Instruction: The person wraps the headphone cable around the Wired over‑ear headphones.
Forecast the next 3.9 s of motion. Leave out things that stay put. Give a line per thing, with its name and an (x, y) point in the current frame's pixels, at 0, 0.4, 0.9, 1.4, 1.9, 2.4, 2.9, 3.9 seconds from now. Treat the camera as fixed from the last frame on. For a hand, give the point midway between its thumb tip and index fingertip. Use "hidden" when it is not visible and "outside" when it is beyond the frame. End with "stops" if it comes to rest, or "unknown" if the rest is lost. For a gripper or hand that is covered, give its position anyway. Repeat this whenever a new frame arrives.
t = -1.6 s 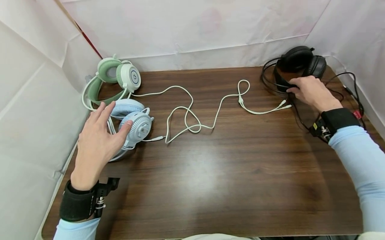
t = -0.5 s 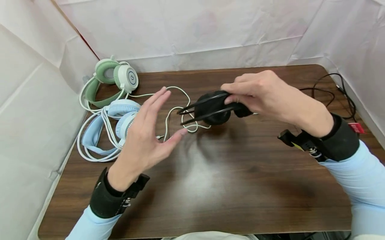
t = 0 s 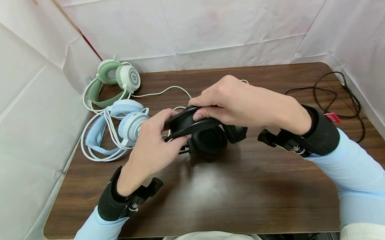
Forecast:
black wired over-ear headphones: (206, 132) (205, 139) (197, 124) (188, 122) (195, 126) (204, 140) (212, 152) hidden
left hand: (179, 127) (178, 128) (145, 121) (141, 116) (154, 117) (170, 130) (169, 145) unknown
right hand: (191, 118) (184, 109) (246, 101) (251, 116) (218, 134) (219, 128) (226, 124) unknown

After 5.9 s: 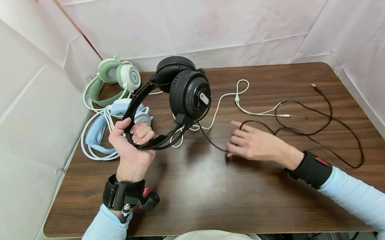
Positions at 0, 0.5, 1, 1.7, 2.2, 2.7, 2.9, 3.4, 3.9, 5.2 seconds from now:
black wired over-ear headphones: (177, 100) (179, 106) (188, 119) (200, 137) (206, 147) (211, 151) (211, 154) (212, 154) (212, 154) (199, 122)
left hand: (124, 127) (129, 127) (140, 130) (156, 137) (160, 143) (163, 146) (164, 148) (164, 148) (160, 148) (139, 134)
right hand: (225, 151) (212, 156) (209, 137) (208, 135) (214, 125) (220, 110) (225, 98) (239, 82) (247, 75) (249, 97)

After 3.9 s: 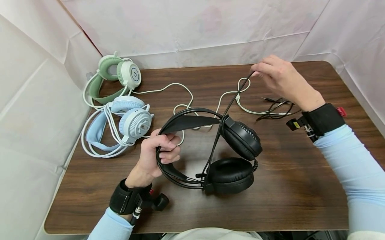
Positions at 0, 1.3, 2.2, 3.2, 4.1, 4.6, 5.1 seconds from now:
black wired over-ear headphones: (214, 153) (201, 121) (184, 108) (184, 109) (186, 115) (191, 123) (195, 130)
left hand: (161, 147) (140, 133) (131, 131) (131, 132) (135, 132) (141, 133) (145, 136)
right hand: (249, 73) (251, 95) (226, 128) (204, 145) (201, 150) stops

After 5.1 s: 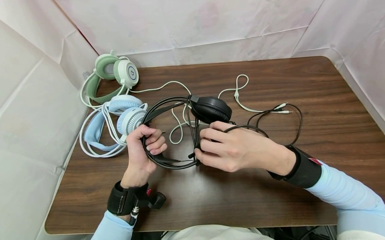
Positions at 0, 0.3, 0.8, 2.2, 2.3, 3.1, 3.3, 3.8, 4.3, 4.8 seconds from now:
black wired over-ear headphones: (192, 129) (195, 133) (197, 139) (205, 147) (205, 148) (208, 150) (208, 152) (209, 153) stops
left hand: (143, 136) (145, 138) (150, 140) (155, 145) (155, 146) (157, 148) (157, 149) (158, 150) (158, 150) (153, 148)
right hand: (197, 150) (195, 151) (198, 145) (207, 129) (208, 127) (211, 117) (214, 109) (221, 93) (229, 85) (233, 83)

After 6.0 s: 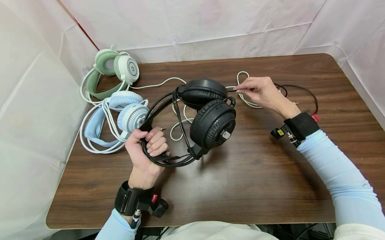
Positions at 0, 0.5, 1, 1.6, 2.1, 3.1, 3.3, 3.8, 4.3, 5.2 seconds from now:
black wired over-ear headphones: (197, 120) (190, 115) (186, 112) (182, 109) (175, 106) (177, 106) (181, 108) (189, 118) (196, 128) (209, 137)
left hand: (140, 137) (136, 135) (133, 135) (130, 133) (125, 133) (125, 131) (129, 130) (138, 131) (145, 134) (156, 139)
right hand: (234, 92) (227, 101) (223, 115) (217, 129) (212, 139) (202, 145) (200, 145) (199, 143) (203, 134) (199, 103)

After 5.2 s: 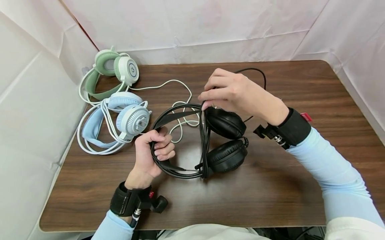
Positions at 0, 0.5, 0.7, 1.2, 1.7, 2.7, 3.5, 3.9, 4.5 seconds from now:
black wired over-ear headphones: (207, 140) (210, 149) (211, 149) (212, 151) (209, 139) (186, 102) (181, 99) (184, 105) (198, 124)
left hand: (153, 141) (156, 146) (156, 146) (155, 148) (145, 140) (128, 126) (130, 121) (138, 122) (152, 128)
right hand: (198, 105) (213, 84) (218, 82) (226, 82) (232, 91) (222, 129) (213, 156) (211, 148) (208, 132)

